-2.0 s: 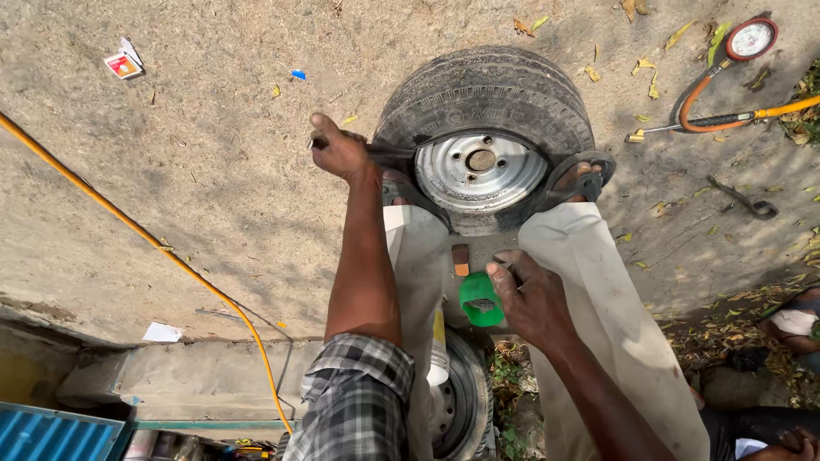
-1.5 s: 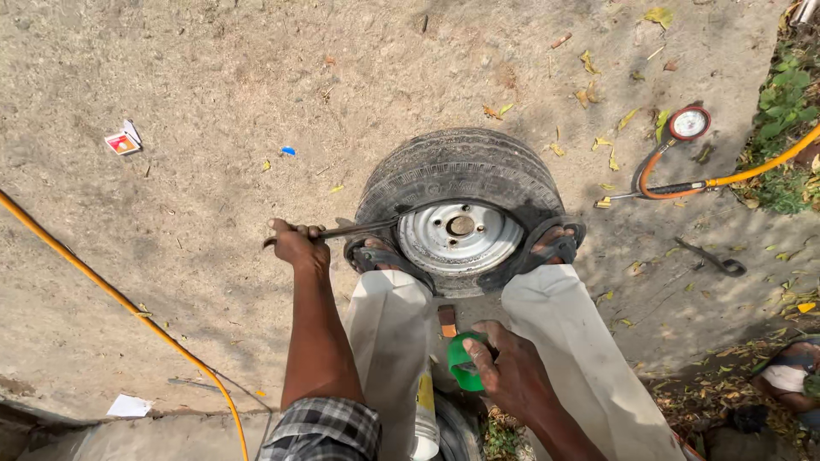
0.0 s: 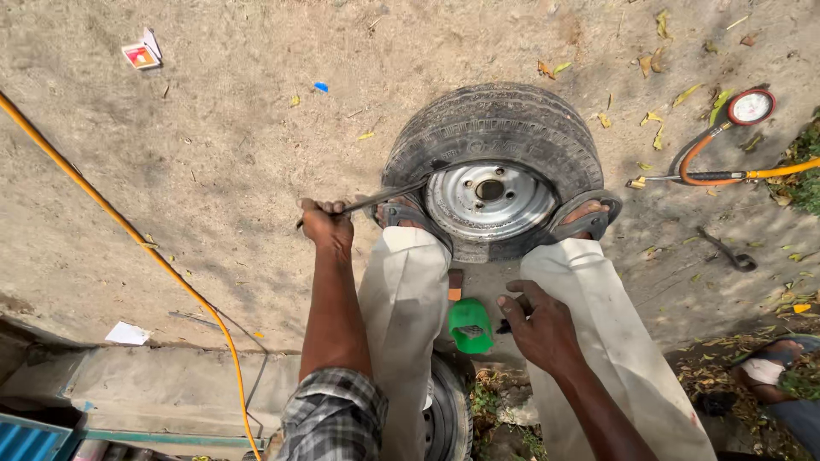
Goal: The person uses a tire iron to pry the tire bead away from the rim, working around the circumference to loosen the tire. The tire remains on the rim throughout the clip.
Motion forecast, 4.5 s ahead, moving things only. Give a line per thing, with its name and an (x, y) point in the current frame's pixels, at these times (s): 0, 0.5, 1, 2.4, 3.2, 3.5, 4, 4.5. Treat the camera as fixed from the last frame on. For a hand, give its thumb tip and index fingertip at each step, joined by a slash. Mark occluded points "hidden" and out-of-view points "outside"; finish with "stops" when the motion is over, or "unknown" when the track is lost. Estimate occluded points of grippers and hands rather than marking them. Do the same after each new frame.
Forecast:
metal tire iron: (363, 202) (361, 188) (352, 160) outside outside outside outside (535, 393)
left hand: (288, 176)/(310, 183) (287, 165)/(310, 176) (293, 112)/(312, 132) outside outside outside outside outside/(516, 443)
right hand: (494, 298)/(504, 286) (499, 292)/(510, 281) (496, 292)/(507, 280) outside outside outside outside (561, 321)/(560, 316)

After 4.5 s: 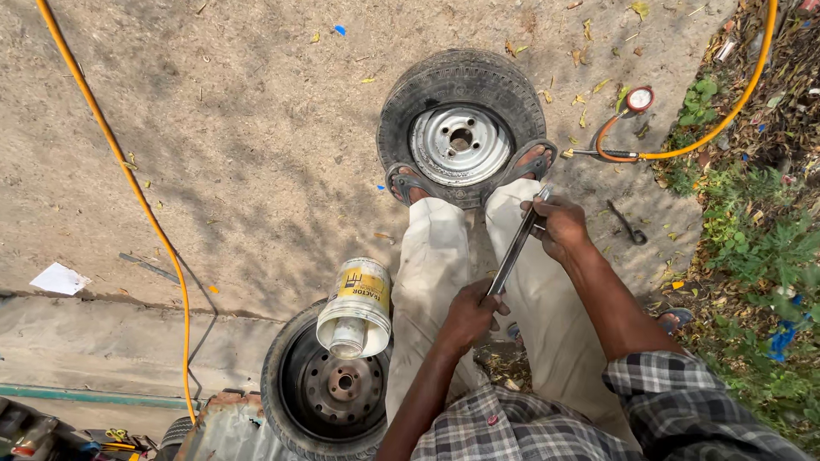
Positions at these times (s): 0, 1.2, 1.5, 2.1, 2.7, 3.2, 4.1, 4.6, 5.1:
metal tire iron: (516, 248) (489, 167) (484, 180) (510, 181) (541, 156) (558, 140) (564, 134) (562, 144) (561, 148)
left hand: (496, 297)/(503, 284) (469, 196)/(466, 199) (477, 194)/(482, 209) (517, 187)/(526, 196) (554, 159)/(559, 161) (584, 126)/(601, 135) (370, 235)/(364, 234) (402, 272)/(387, 267) (410, 270)/(397, 269)
right hand: (535, 199)/(533, 199) (480, 165)/(487, 165) (475, 182)/(499, 168) (508, 192)/(510, 192) (538, 168)/(522, 160) (584, 128)/(580, 115) (588, 121)/(593, 118) (586, 146)/(593, 145) (579, 146)/(586, 145)

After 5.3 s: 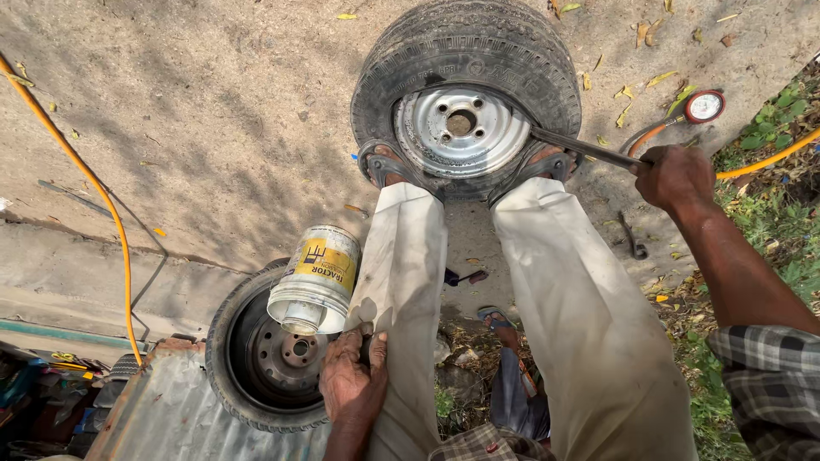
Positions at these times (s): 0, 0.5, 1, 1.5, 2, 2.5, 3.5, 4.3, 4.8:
metal tire iron: (605, 155) (607, 153) (611, 153) (603, 173) (598, 116) (610, 170) (609, 102) (614, 91) (616, 61)
left hand: (378, 337)/(363, 326) (388, 340)/(378, 336) (362, 366)/(357, 357) (394, 348)/(390, 347) (356, 318)/(349, 314) (364, 319)/(353, 314) (364, 329)/(353, 325) (365, 322)/(354, 319) (368, 325)/(359, 320)
right hand: (642, 162)/(648, 162) (646, 167)/(655, 173) (641, 176)/(647, 176) (624, 190)/(629, 189) (644, 141)/(654, 146) (647, 152)/(658, 145) (656, 118)/(662, 120) (683, 92)/(691, 99) (685, 31)/(677, 25)

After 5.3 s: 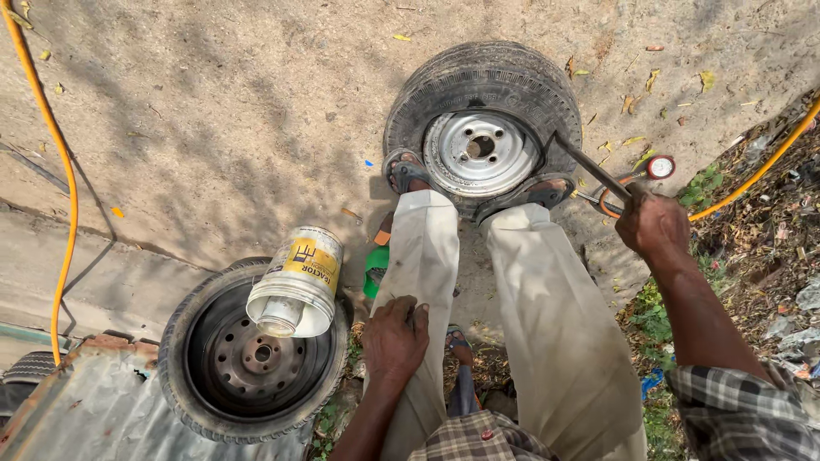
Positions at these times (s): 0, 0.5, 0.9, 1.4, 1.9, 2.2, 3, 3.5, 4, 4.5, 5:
metal tire iron: (602, 175) (585, 179) (578, 176) (584, 168) (569, 184) (566, 190) (482, 189) (494, 173) (500, 187) (528, 198) (554, 180)
left hand: (423, 305)/(414, 302) (431, 314)/(424, 313) (401, 351)/(394, 342) (423, 338)/(413, 332) (426, 361)/(417, 357) (439, 332)/(427, 324) (452, 220)/(450, 215) (456, 194)/(453, 190) (486, 214)/(489, 226) (534, 215)/(541, 233) (580, 196)/(594, 202)
right hand: (626, 211)/(627, 202) (596, 214)/(594, 206) (599, 205)/(594, 202) (594, 202)/(592, 197) (586, 207)/(583, 203) (569, 227)/(573, 209) (498, 163)/(495, 166) (513, 150)/(507, 155) (486, 188)/(511, 176) (518, 201)/(525, 177) (552, 193)/(539, 177)

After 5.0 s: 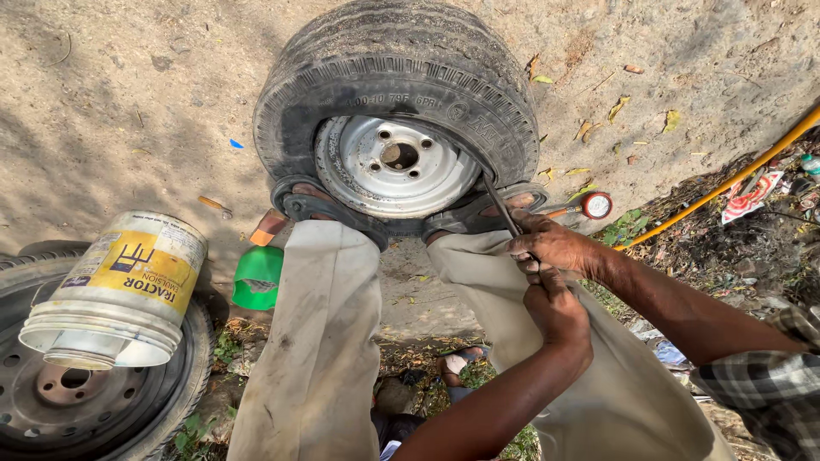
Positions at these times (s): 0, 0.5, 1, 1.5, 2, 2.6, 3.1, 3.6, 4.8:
metal tire iron: (516, 234) (585, 161) (620, 150) (604, 215) (569, 249) (591, 246) (598, 250) (581, 223) (568, 251)
left hand: (550, 270)/(565, 277) (623, 198)/(626, 197) (583, 221)/(566, 212) outside/(230, 436) outside outside outside outside outside/(304, 456)
right hand: (512, 255)/(495, 222) (582, 179)/(565, 166) (614, 177)/(603, 163) (646, 233)/(628, 232) (582, 306)/(580, 279) (612, 295)/(607, 276) (608, 294)/(611, 280) (596, 292)/(599, 281) (579, 303)/(577, 284)

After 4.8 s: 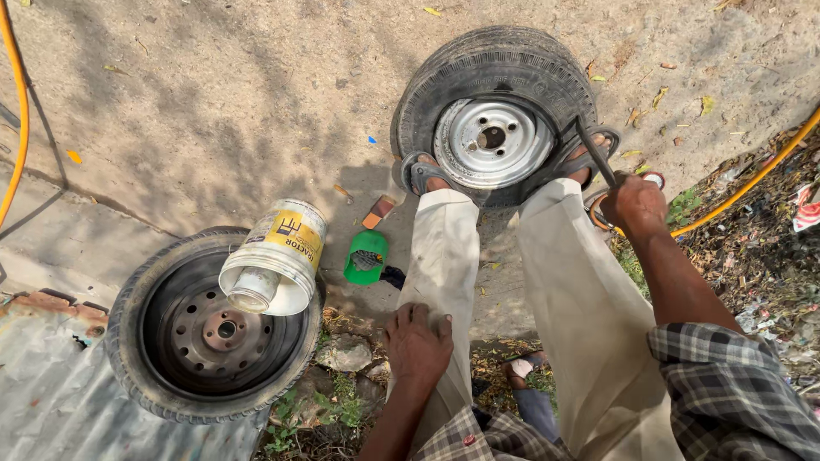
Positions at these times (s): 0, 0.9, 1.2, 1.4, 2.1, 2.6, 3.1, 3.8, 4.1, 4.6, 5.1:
metal tire iron: (600, 160) (503, 173) (498, 174) (504, 164) (525, 190) (543, 165) (554, 143) (559, 106) (549, 96) (618, 116) (761, 410)
left hand: (453, 316)/(431, 302) (483, 212)/(480, 219) (480, 202)/(478, 205) (484, 199)/(479, 203) (519, 204)/(524, 222) (558, 174)/(577, 187) (591, 146)/(599, 151) (590, 96)/(599, 91) (514, 119)/(520, 116) (349, 279)/(351, 274) (341, 395)/(347, 384)
right hand: (612, 192)/(610, 186) (501, 163)/(499, 166) (504, 159)/(502, 161) (507, 152)/(505, 154) (511, 181)/(533, 158) (534, 165)/(533, 161) (557, 150)/(546, 150) (575, 101)/(572, 93) (548, 120)/(552, 92) (632, 133)/(643, 131) (751, 432)/(752, 433)

